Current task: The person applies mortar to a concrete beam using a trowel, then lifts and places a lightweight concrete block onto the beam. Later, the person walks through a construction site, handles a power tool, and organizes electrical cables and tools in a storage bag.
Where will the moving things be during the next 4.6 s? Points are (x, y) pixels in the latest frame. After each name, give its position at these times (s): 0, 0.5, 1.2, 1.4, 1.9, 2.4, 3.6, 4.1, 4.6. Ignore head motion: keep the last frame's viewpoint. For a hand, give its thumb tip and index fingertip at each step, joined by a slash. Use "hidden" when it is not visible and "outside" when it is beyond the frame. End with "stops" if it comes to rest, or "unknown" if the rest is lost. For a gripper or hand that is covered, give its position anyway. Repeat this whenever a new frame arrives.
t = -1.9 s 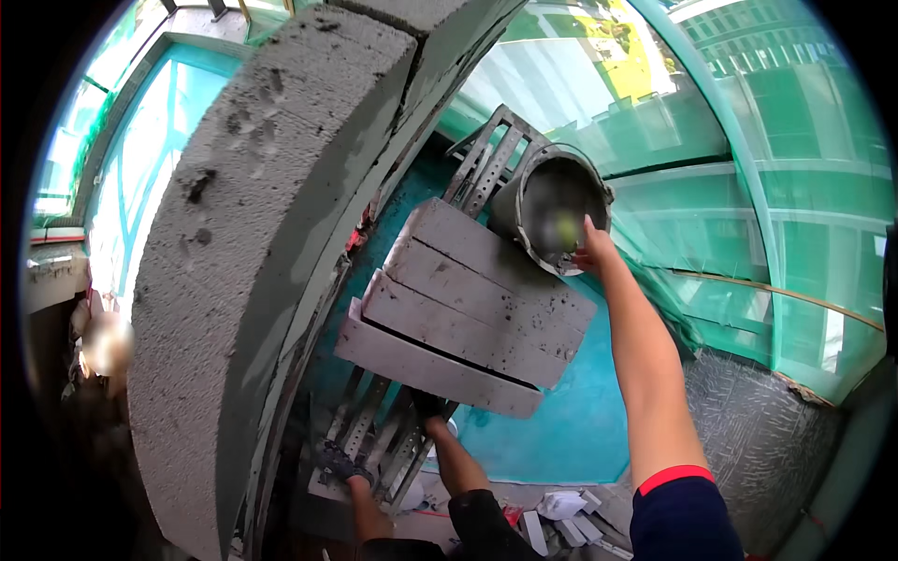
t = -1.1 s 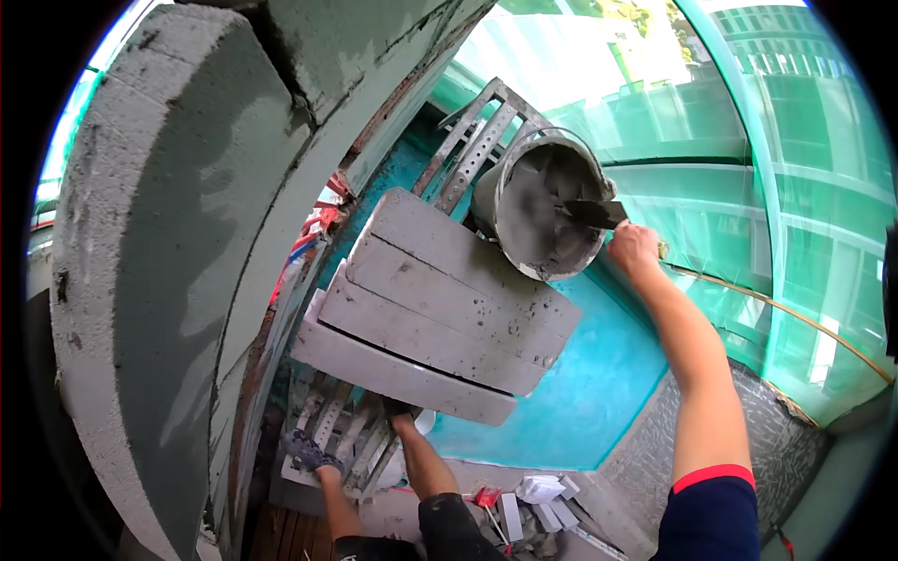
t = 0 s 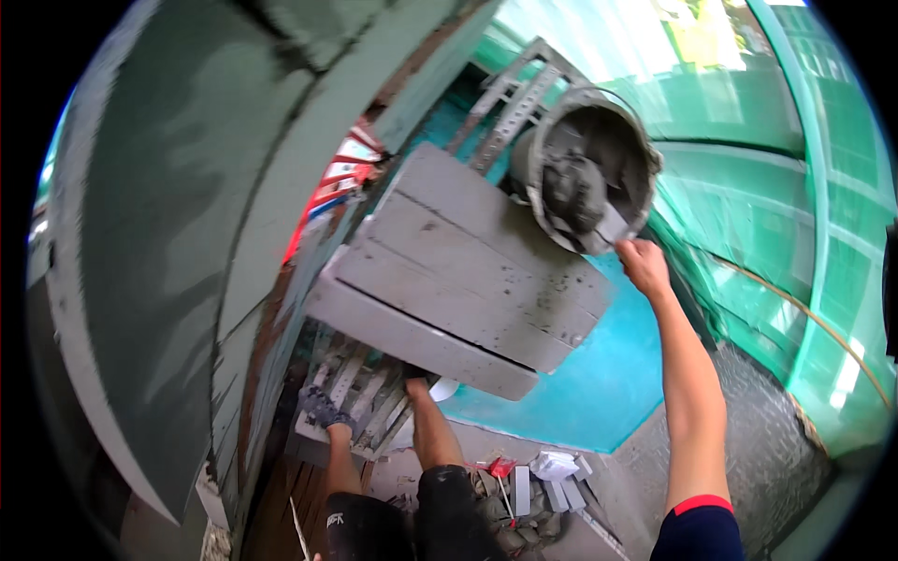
wide trowel with green handle: (599, 217) (526, 369) (209, 491) (201, 470) (207, 520) (209, 482) (223, 490) (225, 515) (230, 516)
narrow metal brick knife: (299, 530) (336, 526) (367, 535) (368, 539) (255, 539) (199, 505) (188, 466) hidden hidden
left hand: (316, 546)/outside (358, 541)/(366, 549) (382, 546)/(392, 550) (383, 549)/(390, 554) (271, 555)/(273, 555) (213, 527)/(213, 522) (194, 479)/(193, 478) (192, 486)/(192, 481) (196, 496)/(194, 488)
right hand: (621, 242)/(625, 261) (576, 399)/(586, 381) (227, 496)/(211, 489) (225, 486)/(211, 478) (244, 557)/(250, 546) (239, 517)/(258, 508) (248, 515)/(266, 523) (237, 531)/(250, 541) (244, 532)/(259, 540)

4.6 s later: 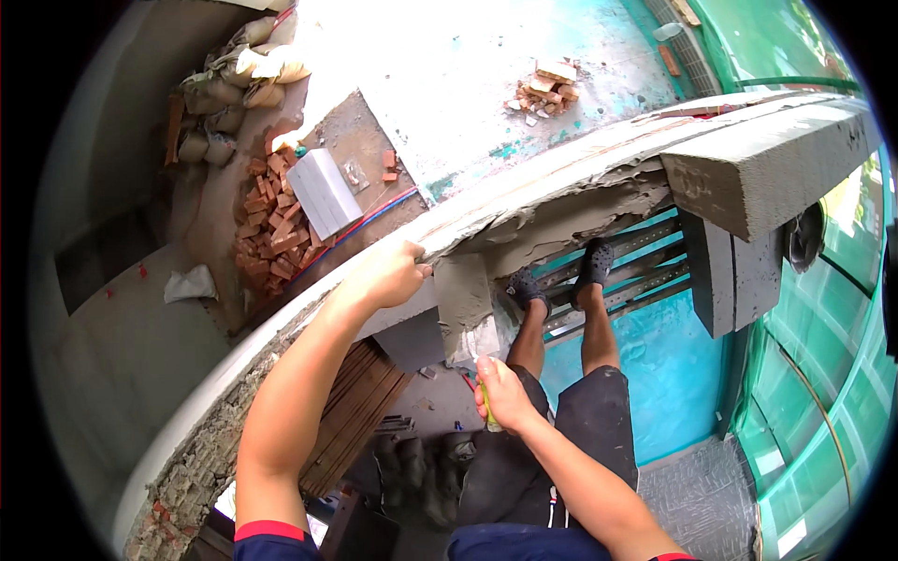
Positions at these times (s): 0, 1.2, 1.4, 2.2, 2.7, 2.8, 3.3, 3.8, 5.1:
wide trowel with green handle: (470, 327) (451, 342) (523, 299) (579, 194) (547, 211) (540, 220) (484, 224) (404, 270) (408, 242)
narrow metal brick knife: hidden (428, 259) (424, 260) (449, 448) (546, 471) (556, 469) (591, 458) (591, 452) (584, 453)
left hand: (426, 273)/(415, 262) (404, 287)/(397, 291) (402, 290)/(392, 298) (461, 475)/(463, 470) (558, 489)/(560, 499) (570, 485)/(573, 496) (607, 473)/(613, 479) (608, 468)/(614, 473) (602, 470)/(606, 467)
right hand: (483, 359)/(479, 380) (474, 376)/(481, 390) (532, 355)/(550, 360) (611, 210)/(650, 229) (575, 210)/(612, 230) (572, 214)/(611, 233) (503, 207)/(543, 223) (410, 251)/(450, 258) (410, 228)/(447, 210)

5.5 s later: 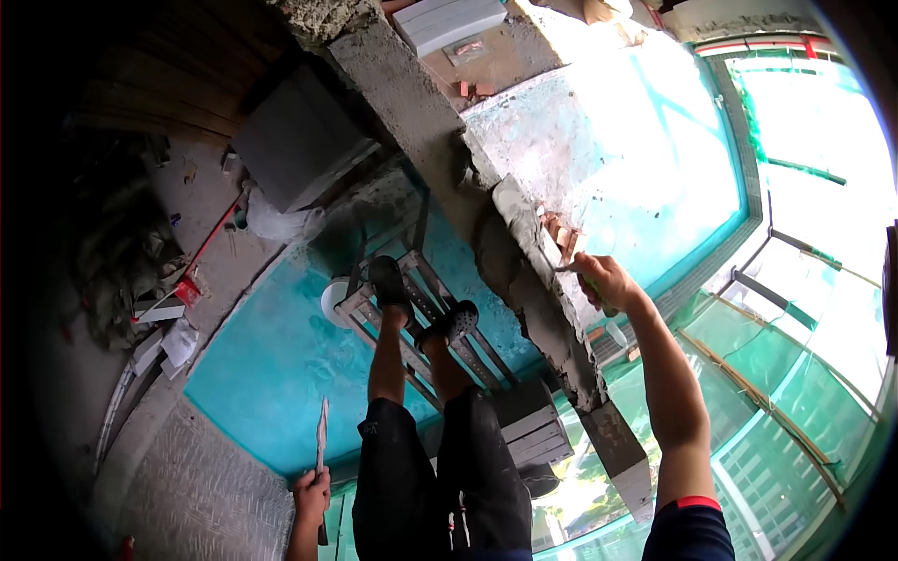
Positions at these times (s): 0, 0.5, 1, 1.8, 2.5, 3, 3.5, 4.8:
wide trowel with green handle: (537, 243) (594, 315) (500, 348) (451, 280) (413, 240) (489, 188) (625, 368) (526, 358)
narrow metal brick knife: (321, 443) (322, 440) (302, 419) (284, 390) (279, 380) (274, 372) (264, 357) (273, 331)
left hand: (325, 473)/(330, 474) (325, 468)/(329, 463) (297, 453)/(300, 453) (279, 424)/(281, 423) (275, 414)/(279, 413) (268, 400)/(268, 411) (255, 386)/(255, 393) (257, 357)/(258, 361)
right hand: (586, 252)/(594, 288) (604, 369)/(601, 376) (483, 374)/(491, 382) (431, 320)/(440, 333) (397, 297)/(416, 296) (471, 234)/(484, 259) (615, 383)/(603, 401) (516, 385)/(484, 384)

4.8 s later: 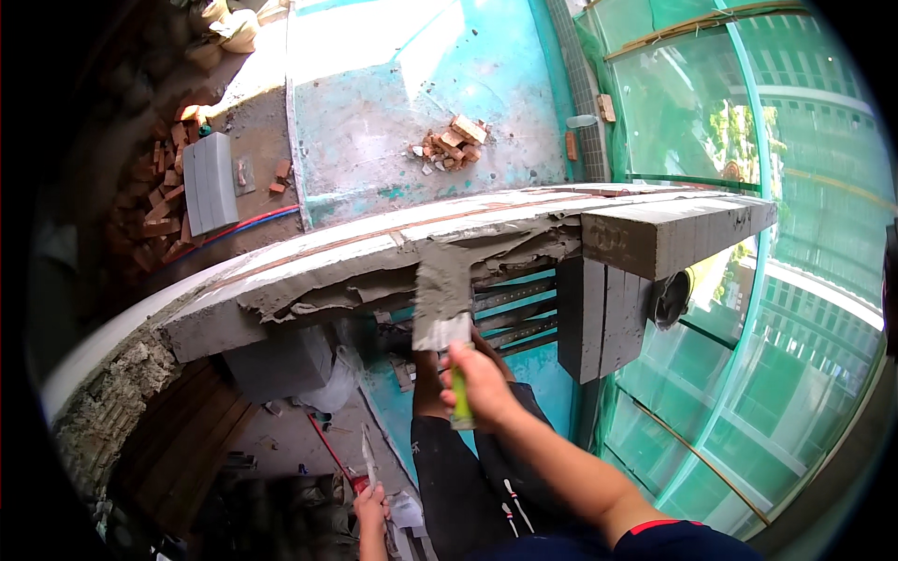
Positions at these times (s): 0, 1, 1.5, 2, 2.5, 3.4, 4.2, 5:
wide trowel with green handle: (445, 316) (499, 293) (587, 274) (449, 320) (510, 302) (334, 354) (333, 363) (357, 345)
narrow metal brick knife: (369, 464) (360, 460) (371, 459) (369, 463) (366, 462) (389, 457) (399, 469) (401, 473)
left hand: (379, 486)/(384, 486) (371, 485)/(376, 485) (380, 485)/(385, 485) (379, 484)/(384, 486) (377, 485)/(382, 486) (403, 484)/(405, 482) (412, 491)/(418, 497) (416, 490)/(422, 497)
right hand: (459, 343)/(447, 366) (501, 348)/(522, 343) (578, 317)/(595, 319) (471, 354)/(460, 372) (506, 356)/(521, 356) (372, 376)/(383, 365) (344, 417)/(351, 418) (363, 390)/(380, 385)

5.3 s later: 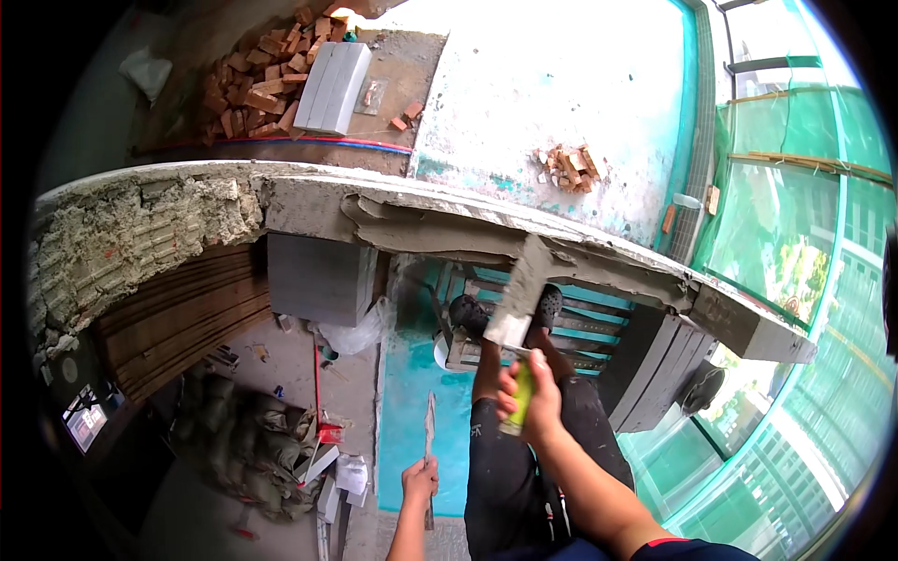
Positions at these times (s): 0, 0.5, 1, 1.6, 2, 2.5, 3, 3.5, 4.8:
wide trowel with green handle: (515, 311) (332, 274) (420, 222) (447, 248) (406, 200) (633, 381) (694, 423) (695, 400) (616, 379)
narrow metal brick knife: (429, 435) (422, 455) (431, 441) (431, 437) (421, 440) (431, 425) hidden hidden (474, 402)
left hand: (434, 461)/(437, 469) (430, 464)/(432, 475) (438, 466)/(442, 472) (438, 461)/(443, 466) (429, 463)/(433, 470) (430, 447)/(433, 455) (478, 422)/(475, 433) (543, 412)/(530, 414) (487, 414)/(491, 419)
right hand: (534, 354)/(513, 372) (327, 308)/(329, 327) (420, 266)/(447, 272) (472, 282)/(483, 307) (422, 194)/(437, 223) (650, 427)/(647, 417) (690, 434)/(689, 435) (693, 407)/(692, 408) (643, 426)/(632, 416)

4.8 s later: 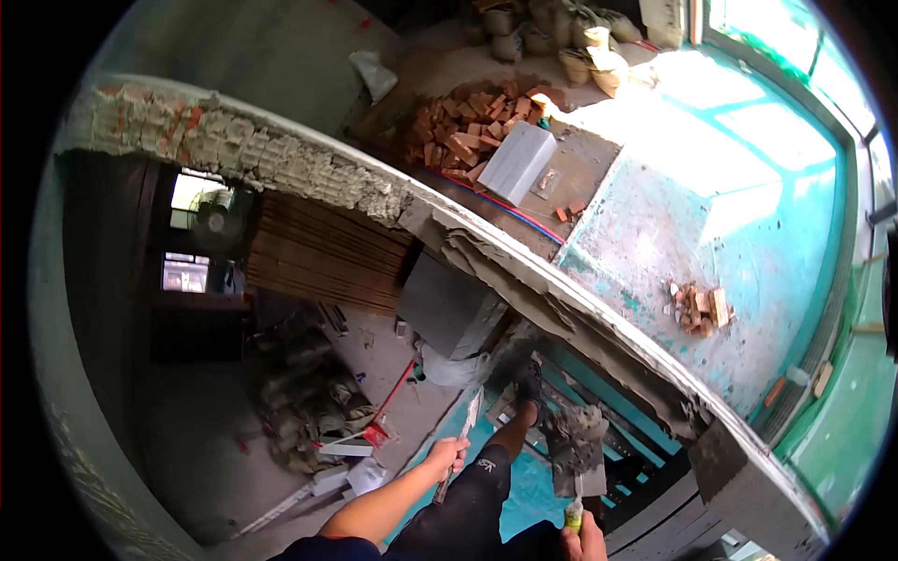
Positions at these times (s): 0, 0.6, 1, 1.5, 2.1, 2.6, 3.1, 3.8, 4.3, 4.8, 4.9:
wide trowel with green handle: (577, 466) (430, 245) (440, 190) (447, 207) (459, 221) (454, 226) (434, 251) (452, 267) (423, 233) (388, 243) (387, 241)
narrow metal brick knife: (467, 424) (431, 455) (451, 515) (472, 520) (481, 528) (479, 523) (475, 515) (455, 505) (448, 500) (450, 512) (449, 512)
left hand: (470, 440)/(470, 447) (431, 476)/(433, 485) (452, 533)/(457, 538) (475, 540)/(475, 546) (480, 549)/(481, 554) (482, 544)/(484, 550) (474, 536)/(475, 541) (454, 527)/(452, 531) (445, 520)/(443, 528) (445, 532)/(444, 538) (446, 533)/(444, 539)
right hand: (571, 527)/(572, 514) (440, 281)/(452, 273) (458, 230)/(467, 225) (458, 200)/(482, 208) (477, 196)/(497, 214) (468, 223)/(490, 236) (434, 270)/(458, 266) (455, 306)/(468, 300) (443, 236)/(440, 267) (399, 255)/(391, 275) (400, 255)/(391, 275)

